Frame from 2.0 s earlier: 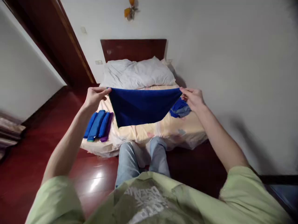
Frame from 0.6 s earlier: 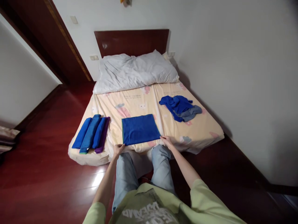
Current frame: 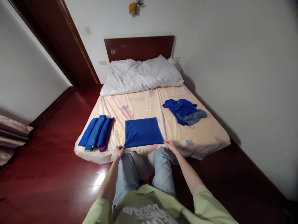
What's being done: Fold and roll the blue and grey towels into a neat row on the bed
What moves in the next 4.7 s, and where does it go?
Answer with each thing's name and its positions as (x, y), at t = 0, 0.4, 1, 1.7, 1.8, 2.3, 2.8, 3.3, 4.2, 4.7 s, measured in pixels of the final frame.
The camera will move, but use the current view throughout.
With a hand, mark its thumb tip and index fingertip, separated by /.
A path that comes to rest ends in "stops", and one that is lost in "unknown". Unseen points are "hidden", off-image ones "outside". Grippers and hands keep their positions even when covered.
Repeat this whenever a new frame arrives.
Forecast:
left hand: (124, 147)/(124, 148) (123, 148)/(123, 151) (123, 148)/(123, 150) (130, 134)/(128, 131) (131, 133)/(128, 129) (138, 128)/(137, 123) (134, 126)/(132, 121) (142, 132)/(140, 126) (133, 136)/(132, 130) (131, 148)/(134, 143)

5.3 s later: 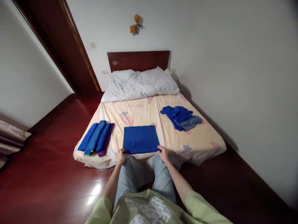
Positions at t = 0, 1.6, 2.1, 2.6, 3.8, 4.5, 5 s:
left hand: (124, 154)/(127, 151) (123, 146)/(123, 147) stops

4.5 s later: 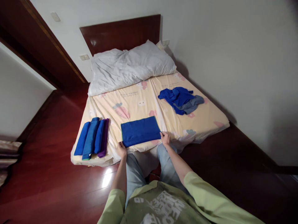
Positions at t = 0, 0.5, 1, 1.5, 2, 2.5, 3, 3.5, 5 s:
left hand: (122, 142)/(123, 143) (123, 142)/(123, 141) (125, 146)/(128, 142) (128, 147)/(128, 141) (124, 147)/(126, 141) (123, 148)/(125, 142) (120, 145)/(121, 143) (121, 145)/(121, 143) (125, 149)/(125, 143)
right hand: (161, 132)/(160, 134) (161, 133)/(161, 133) (162, 136)/(157, 135) (161, 139)/(157, 133) (161, 137)/(157, 132) (162, 135)/(159, 131) (161, 133)/(160, 131) (161, 133)/(160, 131) (161, 138)/(157, 134)

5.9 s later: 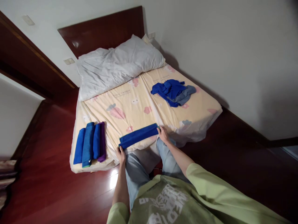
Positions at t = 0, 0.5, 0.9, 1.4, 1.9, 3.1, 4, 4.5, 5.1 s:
blue towel with green trim: (139, 136) (139, 136) (139, 136) (139, 135) (139, 133) (143, 131) (119, 132) (97, 148) (83, 138)
left hand: (120, 146)/(122, 147) (121, 146)/(122, 146) (122, 145)/(121, 145) (127, 149)/(126, 142) (121, 142)/(121, 141) (125, 139)/(127, 136) (96, 162)/(98, 155) (83, 168)/(82, 160) (113, 170)/(112, 161)
right hand: (158, 128)/(157, 128) (157, 128)/(157, 129) (157, 132)/(153, 131) (158, 135)/(153, 130) (157, 129)/(155, 127) (154, 127)/(150, 127) (115, 116)/(113, 118) (83, 127)/(84, 129) (134, 129)/(129, 128)

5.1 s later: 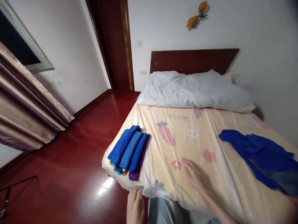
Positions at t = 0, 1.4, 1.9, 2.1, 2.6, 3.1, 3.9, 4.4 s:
blue towel with white tag: (256, 151) (248, 142) (246, 141) (257, 147) (245, 202) outside outside outside
right hand: (187, 168)/(180, 160) (252, 155)/(257, 151) (254, 146)/(253, 143) (276, 161)/(271, 159) outside outside unknown

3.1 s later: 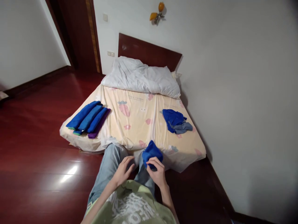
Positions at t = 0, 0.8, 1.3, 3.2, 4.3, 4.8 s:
blue towel with white tag: (152, 154) (141, 171) (137, 174) (112, 165) (108, 160) (120, 150)
left hand: (133, 166)/(135, 159) (134, 171)/(137, 167) (132, 174)/(131, 169) (78, 143)/(74, 143) unknown
right hand: (150, 165)/(147, 165) (147, 178)/(146, 178) (143, 180)/(141, 174) (147, 180)/(149, 179) (177, 159)/(174, 158) (185, 150)/(184, 150)

